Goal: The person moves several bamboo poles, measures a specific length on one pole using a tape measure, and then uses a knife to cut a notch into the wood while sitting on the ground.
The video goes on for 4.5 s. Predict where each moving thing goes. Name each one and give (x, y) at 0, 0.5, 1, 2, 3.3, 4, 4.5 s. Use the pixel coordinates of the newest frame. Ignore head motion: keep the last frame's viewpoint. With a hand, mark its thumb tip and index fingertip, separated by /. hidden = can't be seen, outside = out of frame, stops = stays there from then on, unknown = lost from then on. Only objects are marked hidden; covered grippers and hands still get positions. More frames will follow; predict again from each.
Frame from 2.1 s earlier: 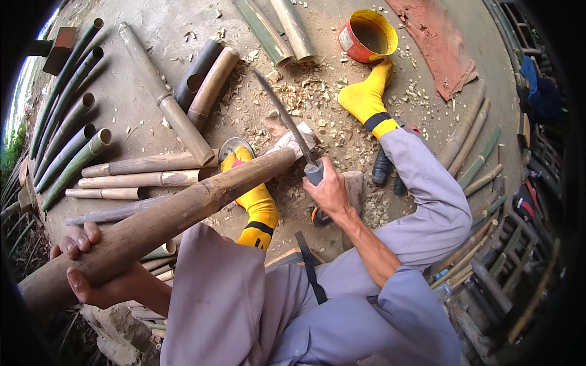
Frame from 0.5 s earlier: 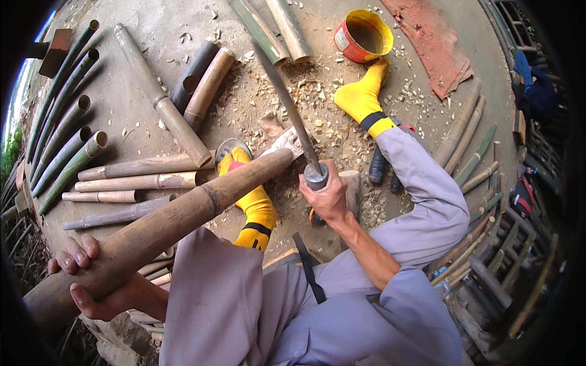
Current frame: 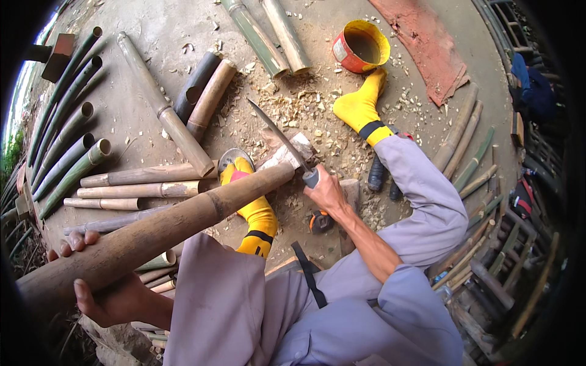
brown bamboo pole: (169, 226) (176, 227) (177, 226) (182, 234) (62, 212) (157, 205) (167, 207)
machete with grey handle: (286, 142) (277, 130) (274, 140) (292, 137) (294, 134) (285, 139) (273, 132)
left hand: (77, 287)/(57, 250) (81, 300)/(59, 269) (90, 305)/(59, 264) (99, 318)/(62, 280) (30, 254)/(21, 226) (86, 230)/(82, 203) (91, 234)/(86, 205)
right hand: (307, 185)/(314, 177) (303, 185)/(310, 177) (302, 187)/(309, 176) (308, 188)/(315, 179) (309, 192)/(318, 175) (302, 192)/(314, 176) (296, 187)/(308, 175)

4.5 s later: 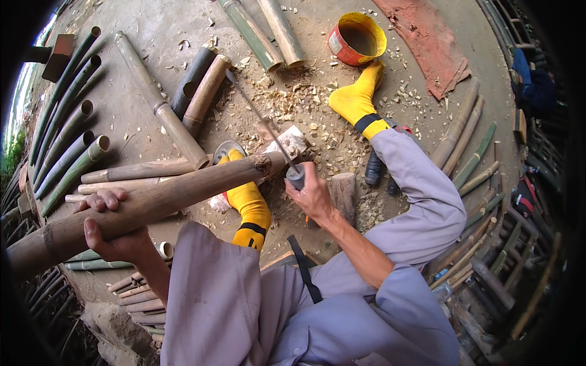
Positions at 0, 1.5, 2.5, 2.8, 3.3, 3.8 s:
brown bamboo pole: (160, 199) (151, 198) (220, 127) (157, 139) (128, 127) (114, 149)
machete with grey handle: (266, 126) (275, 137) (353, 120) (214, 95) (171, 156) (142, 149)
left hand: (88, 225)/(84, 199) (94, 228)/(82, 193) (233, 181)/(223, 129) (210, 217)/(168, 167) (143, 196)/(142, 185) (126, 200)/(131, 197)
right hand: (289, 181)/(302, 169) (293, 186)/(302, 174) (294, 212)/(313, 192) (206, 222)/(225, 193) (228, 225)/(234, 196) (198, 205)/(203, 172)

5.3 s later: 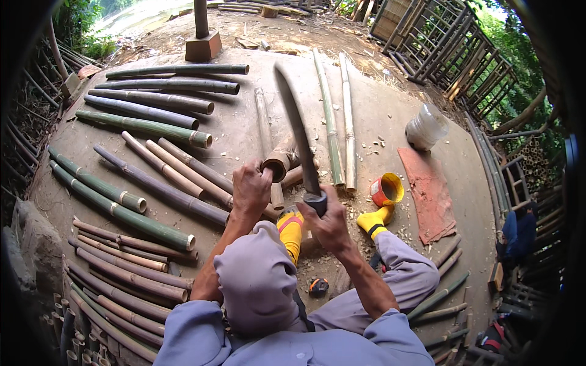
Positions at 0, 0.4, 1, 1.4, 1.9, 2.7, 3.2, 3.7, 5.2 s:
machete with grey handle: (300, 137) (295, 160) (409, 155) (386, 145) (390, 204) (305, 142) (359, 172) (281, 161) (299, 157)
left hand: (268, 167)/(264, 169) (269, 172)/(264, 175) (262, 167)/(257, 171) (268, 169)/(261, 171) (270, 173)/(263, 175) (256, 177)/(254, 182) (261, 178)/(259, 183) (265, 179)/(261, 182) (259, 187)/(253, 187)
right hand: (299, 206)/(312, 190) (297, 212)/(311, 202) (323, 207)/(337, 190) (313, 211)/(330, 195) (304, 211)/(320, 199) (289, 211)/(308, 196) (292, 209)/(310, 200) (293, 202)/(304, 196) (300, 210)/(313, 202)

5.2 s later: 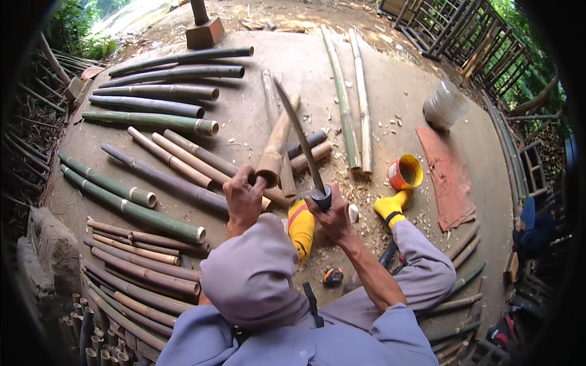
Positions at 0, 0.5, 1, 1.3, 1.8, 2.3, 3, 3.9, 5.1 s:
brown bamboo pole: (277, 140) (275, 141) (281, 144) (272, 158) (259, 166) (250, 174) (289, 154) (307, 171) (299, 175)
machete with grey handle: (303, 142) (295, 134) (315, 145) (338, 157) (348, 184) (354, 191) (351, 205) (339, 204) (340, 203)
left hand: (260, 178)/(255, 179) (260, 179)/(254, 180) (265, 181)/(260, 182) (249, 210)/(243, 210) (268, 221)/(251, 205) (262, 197)/(255, 193) (293, 141)/(286, 131) (299, 173)/(299, 152) (283, 158)/(277, 141)
right hand: (307, 200)/(321, 190) (291, 205)/(309, 189) (299, 204)/(314, 194) (325, 199)/(334, 200) (338, 220)/(344, 220) (343, 222)/(349, 224) (343, 241)/(354, 235) (335, 238)/(344, 234) (335, 236)/(345, 233)

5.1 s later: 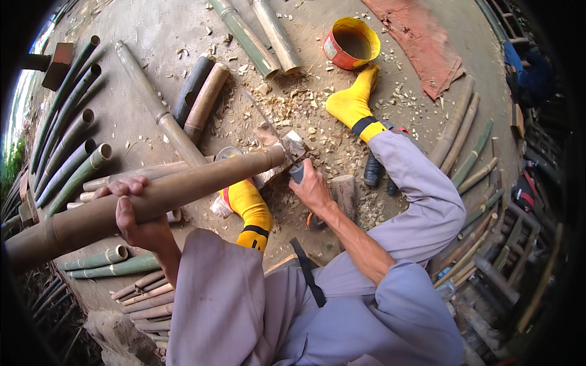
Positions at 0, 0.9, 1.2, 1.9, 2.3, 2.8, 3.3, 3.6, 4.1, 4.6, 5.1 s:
brown bamboo pole: (165, 194) (153, 197) (160, 203) (161, 202) (162, 206) (164, 215) (165, 210) (168, 215) (188, 197) (164, 214) (165, 216)
machete with grey handle: (275, 134) (279, 138) (288, 148) (283, 116) (284, 115) (290, 149) (273, 139) (287, 136) (279, 140) (284, 115) (273, 137)
left hand: (124, 206)/(108, 186) (111, 200)/(96, 185) (116, 211)/(99, 194) (105, 210)/(91, 199) (110, 218)/(92, 202) (120, 239)/(95, 210) (107, 227)/(91, 209) (115, 242)/(91, 215) (93, 228)/(90, 208) (96, 237)/(86, 216) (103, 238)/(92, 220)

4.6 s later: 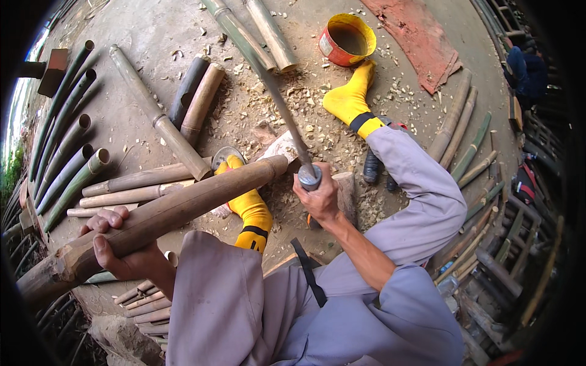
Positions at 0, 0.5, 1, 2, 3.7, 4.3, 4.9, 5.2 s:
brown bamboo pole: (165, 215) (165, 217) (169, 222) (181, 263) (175, 250) (172, 245) (139, 201) (160, 180)
machete with grey handle: (284, 112) (272, 134) (277, 132) (283, 161) (229, 173) (232, 179) (247, 192) (247, 192)
left hand: (96, 240)/(85, 219) (102, 241)/(91, 223) (110, 258)/(88, 230) (157, 308)/(129, 285) (141, 273)/(132, 264) (147, 268)/(139, 260) (107, 194)/(111, 193) (124, 157)/(130, 155)
right hand: (296, 179)/(310, 168) (299, 183)/(307, 172) (303, 183)/(313, 170) (297, 192)/(305, 180) (272, 197)/(283, 183) (275, 202)/(285, 188) (313, 187)/(322, 162) (303, 225)/(304, 192)

